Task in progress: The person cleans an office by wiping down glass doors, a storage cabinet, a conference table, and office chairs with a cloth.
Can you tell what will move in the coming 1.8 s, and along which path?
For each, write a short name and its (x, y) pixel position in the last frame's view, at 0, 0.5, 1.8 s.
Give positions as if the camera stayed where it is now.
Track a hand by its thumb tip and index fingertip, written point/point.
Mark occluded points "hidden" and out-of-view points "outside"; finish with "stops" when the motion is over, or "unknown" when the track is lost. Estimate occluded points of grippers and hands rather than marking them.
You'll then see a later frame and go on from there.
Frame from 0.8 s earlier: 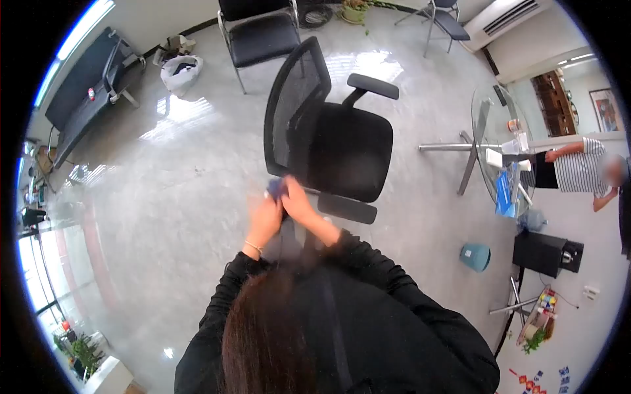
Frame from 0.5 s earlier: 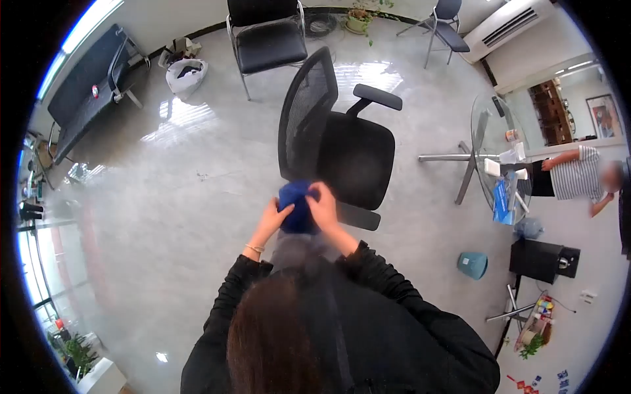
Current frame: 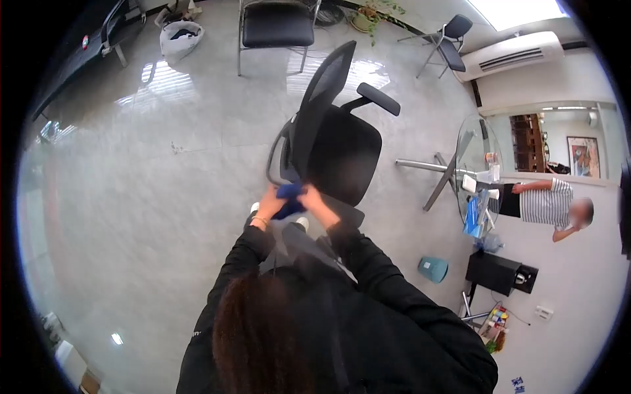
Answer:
blue cleaning cloth: (289, 200) (308, 194) (250, 237)
left hand: (287, 196)/(279, 188) (301, 212)/(295, 203) (246, 242)/(239, 230)
right hand: (296, 192)/(303, 182) (321, 209)/(312, 195) (265, 233)/(259, 224)

